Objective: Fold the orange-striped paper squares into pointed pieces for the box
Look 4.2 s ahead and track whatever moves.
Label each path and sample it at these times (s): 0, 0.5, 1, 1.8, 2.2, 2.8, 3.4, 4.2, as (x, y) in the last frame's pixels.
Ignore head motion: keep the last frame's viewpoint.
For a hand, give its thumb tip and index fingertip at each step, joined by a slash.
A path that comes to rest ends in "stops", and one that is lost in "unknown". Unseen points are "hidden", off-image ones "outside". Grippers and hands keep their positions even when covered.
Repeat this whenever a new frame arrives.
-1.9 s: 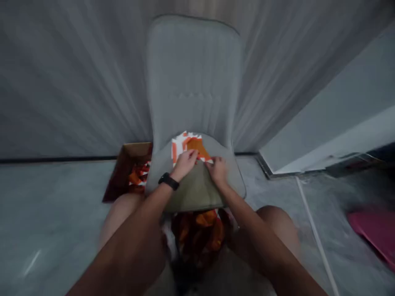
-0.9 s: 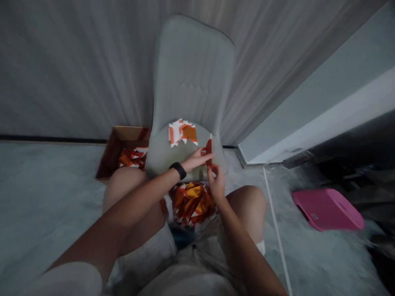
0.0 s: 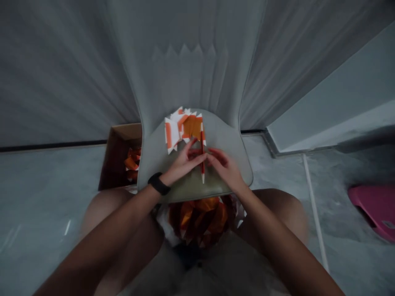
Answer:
orange and gold folded paper: (202, 154) (206, 150) (206, 148) (209, 158) (212, 163) (209, 165) (214, 154) (212, 149)
left hand: (205, 154)/(201, 139) (206, 150)/(204, 139) (202, 147)/(198, 154) (204, 148)/(202, 152) (206, 152)/(205, 157) (206, 149)/(204, 154) (208, 152)/(206, 159) (208, 150)/(204, 155)
right hand: (208, 157)/(207, 151) (210, 157)/(207, 155) (215, 152)/(212, 156) (216, 150)/(211, 160) (216, 150)/(210, 151) (217, 150)/(210, 154) (222, 148)/(217, 154) (217, 154)/(214, 159)

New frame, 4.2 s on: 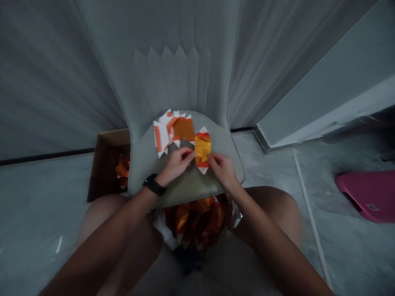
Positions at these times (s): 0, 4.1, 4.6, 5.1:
right hand: (208, 155)/(205, 160) (173, 202)/(174, 192) (174, 203)/(170, 197) (198, 141)/(202, 134)

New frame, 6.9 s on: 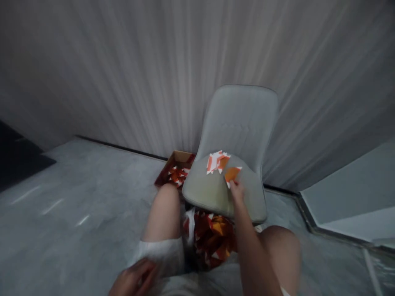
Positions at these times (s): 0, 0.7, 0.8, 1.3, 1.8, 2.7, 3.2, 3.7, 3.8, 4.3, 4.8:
orange and gold folded paper: (232, 174) (219, 212) (213, 209) (210, 197) (212, 195) (219, 195) (221, 208) (219, 208) (219, 209) (222, 213) (219, 213)
right hand: (231, 177)/(230, 180) (222, 236)/(219, 229) (218, 236)/(214, 227) (215, 223)/(211, 215) (217, 208)/(217, 201) (222, 202)/(218, 201) (227, 206)/(224, 210) (226, 204)/(222, 207) (227, 204)/(223, 207) (229, 203)/(225, 205) (228, 203)/(223, 207)

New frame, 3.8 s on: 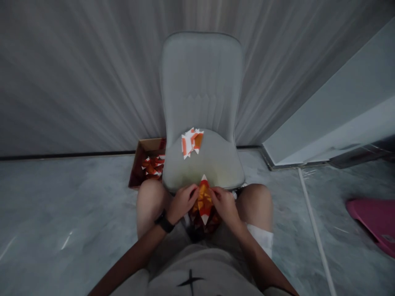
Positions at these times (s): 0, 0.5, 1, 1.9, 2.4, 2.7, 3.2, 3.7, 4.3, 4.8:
orange and gold folded paper: (205, 199) (209, 202) (206, 203) (207, 188) (202, 185) (203, 185) (199, 185) (198, 184) (169, 179) (145, 159)
left hand: (199, 189)/(198, 195) (201, 191)/(201, 196) (199, 187)/(201, 192) (204, 195)/(204, 202) (198, 192)/(198, 198) (199, 193)/(199, 199) (197, 194)/(197, 199) (197, 194)/(196, 199) (172, 186)/(172, 191) (144, 162)/(142, 165)
right hand: (211, 188)/(207, 192) (213, 186)/(209, 188) (212, 188)/(208, 191) (215, 193)/(212, 198) (209, 197)/(208, 205) (209, 198)/(207, 204) (208, 198)/(205, 202) (206, 196)/(204, 199) (219, 197)/(217, 199) (227, 209)/(225, 209)

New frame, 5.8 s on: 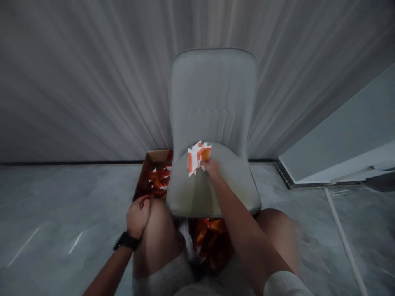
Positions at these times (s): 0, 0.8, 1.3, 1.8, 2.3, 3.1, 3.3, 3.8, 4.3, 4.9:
orange and gold folded paper: (206, 155) (227, 176) (230, 168) (225, 169) (224, 154) (224, 157) (222, 156) (221, 161) (210, 169) (211, 168)
left hand: (147, 199)/(151, 196) (168, 209)/(171, 201) (235, 214)/(233, 218) (231, 222)/(229, 226) (233, 227)/(230, 225) (223, 178)/(222, 179) (221, 161)/(217, 158) (222, 161)/(221, 156) (208, 169)/(208, 169) (209, 168)/(208, 170)
right hand: (201, 161)/(202, 163) (230, 182)/(227, 179) (234, 173)/(233, 174) (229, 174)/(230, 175) (230, 164)/(226, 159) (223, 162)/(229, 154) (224, 163)/(228, 155) (223, 166)/(224, 156) (212, 169)/(215, 160) (212, 166)/(210, 171)

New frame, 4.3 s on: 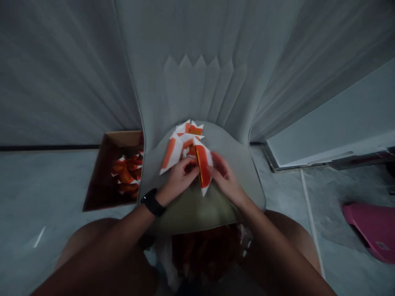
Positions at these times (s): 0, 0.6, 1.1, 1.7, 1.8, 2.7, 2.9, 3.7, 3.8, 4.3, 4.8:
orange and gold folded paper: (203, 165) (205, 164) (205, 161) (208, 163) (209, 164) (202, 161) (200, 159) (208, 148) stops
left hand: (200, 166)/(200, 166) (202, 165)/(200, 167) (199, 156)/(197, 159) (201, 153)/(200, 157) (201, 153)/(200, 157) (196, 146)/(195, 152) (194, 144)/(194, 149) (202, 156)/(201, 161) stops
right hand: (208, 167)/(211, 150) (207, 161)/(203, 168) (211, 159)/(209, 169) (213, 152)/(211, 166) (212, 151)/(209, 162) (210, 154)/(205, 159) (209, 158)/(206, 166) (215, 153)/(211, 157) (212, 155)/(209, 159) (216, 159)/(218, 169) (216, 158)/(217, 168)

